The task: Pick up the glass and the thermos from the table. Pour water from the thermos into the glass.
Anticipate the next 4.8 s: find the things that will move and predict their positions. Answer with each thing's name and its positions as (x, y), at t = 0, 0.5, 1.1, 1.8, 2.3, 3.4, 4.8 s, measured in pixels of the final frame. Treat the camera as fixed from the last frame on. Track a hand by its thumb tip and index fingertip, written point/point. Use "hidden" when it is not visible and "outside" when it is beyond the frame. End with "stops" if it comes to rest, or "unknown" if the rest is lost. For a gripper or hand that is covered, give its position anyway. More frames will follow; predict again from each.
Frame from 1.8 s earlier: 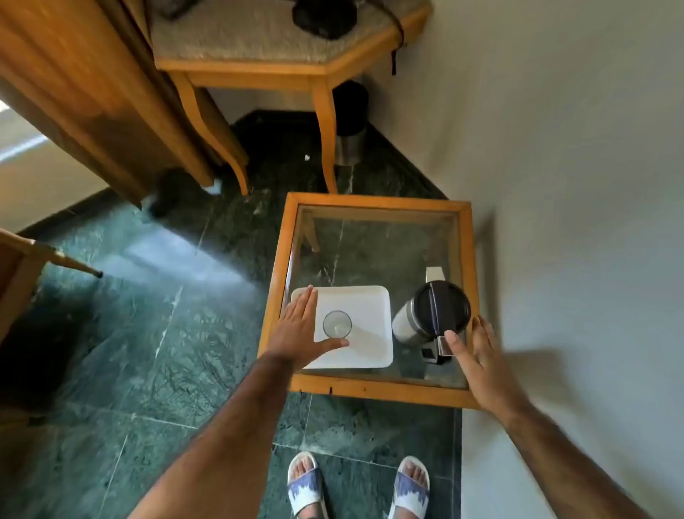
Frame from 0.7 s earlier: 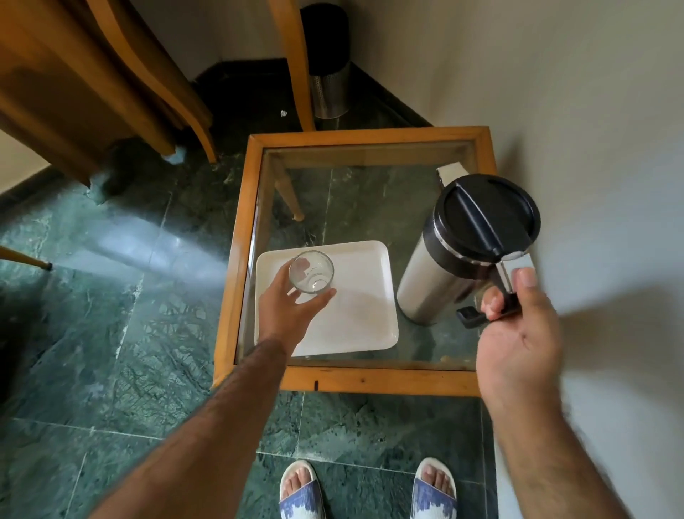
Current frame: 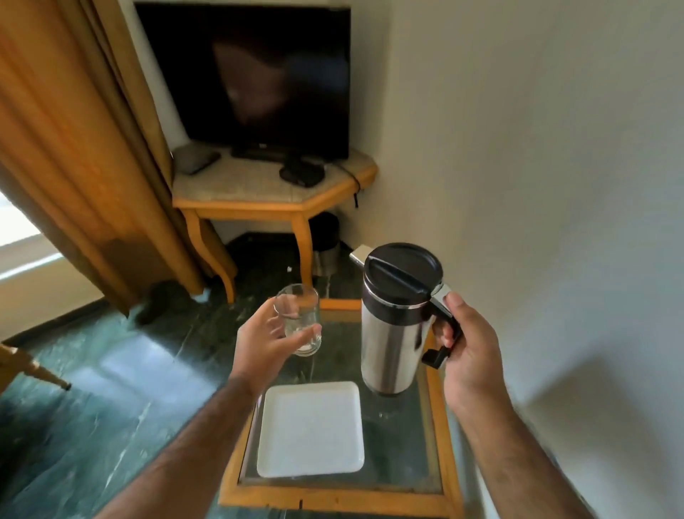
clear drinking glass: (299, 319) (251, 209) (186, 155) (114, 114) (99, 128) (63, 142) (48, 147)
steel thermos with black lid and handle: (397, 319) (404, 182) (441, 29) hidden hidden outside outside
left hand: (316, 334)/(299, 309) (284, 217)/(256, 183) (245, 172)/(201, 121) (193, 143)/(143, 80) (167, 145)/(131, 85) (142, 163)/(95, 101) (136, 165)/(76, 104)
right hand: (450, 299)/(453, 333) outside/(510, 86) unknown

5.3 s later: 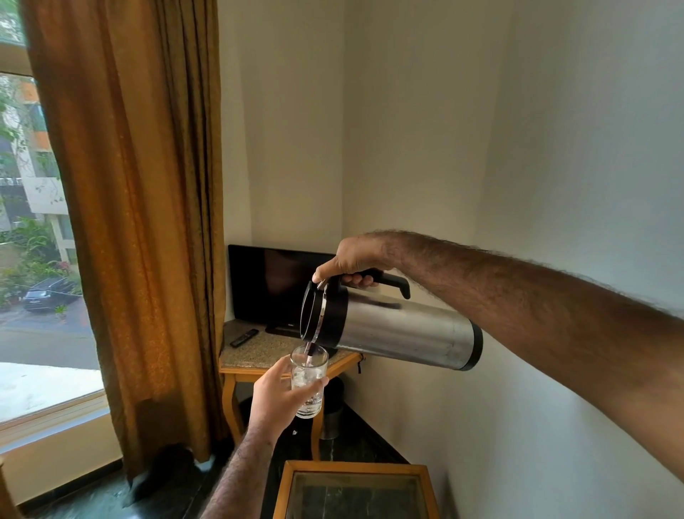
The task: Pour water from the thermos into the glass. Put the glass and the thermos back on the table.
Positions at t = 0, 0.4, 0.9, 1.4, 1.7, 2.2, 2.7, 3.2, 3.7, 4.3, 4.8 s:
clear drinking glass: (309, 381) (305, 382) (302, 383) (298, 388) (295, 389) (295, 391) (297, 383) (304, 390) (321, 446) outside outside
steel thermos with black lid and handle: (391, 327) (387, 325) (383, 324) (382, 328) (379, 331) (378, 337) (367, 358) (366, 372) (387, 424) (397, 488) (400, 515)
left hand: (325, 385)/(307, 363) (322, 386)/(303, 363) (319, 385)/(300, 364) (316, 390)/(297, 370) (314, 391)/(295, 370) (312, 393)/(291, 370) (315, 387)/(293, 363) (320, 397)/(299, 375) (336, 460)/(320, 436) outside outside
right hand: (314, 278)/(345, 276) (310, 276)/(339, 276) (305, 275)/(336, 274) (304, 280)/(333, 280) (302, 282)/(333, 283) (305, 287)/(336, 288) (324, 279)/(357, 299) (388, 322)/(384, 336) (412, 413)/(402, 421) (423, 489)/(410, 491) outside

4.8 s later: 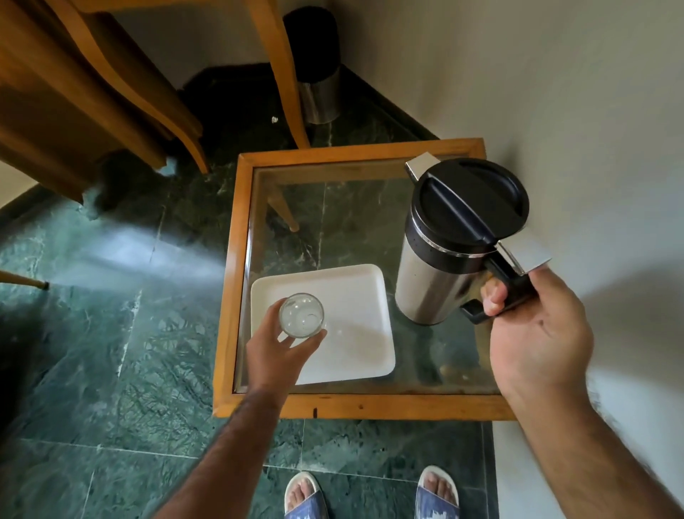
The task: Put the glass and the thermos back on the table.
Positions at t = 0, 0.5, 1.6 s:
clear drinking glass: (301, 318) (313, 326) (313, 324)
steel thermos with black lid and handle: (451, 243) (448, 260) (457, 289)
right hand: (527, 266)/(500, 285) (518, 283)/(494, 281) (520, 327)/(501, 345)

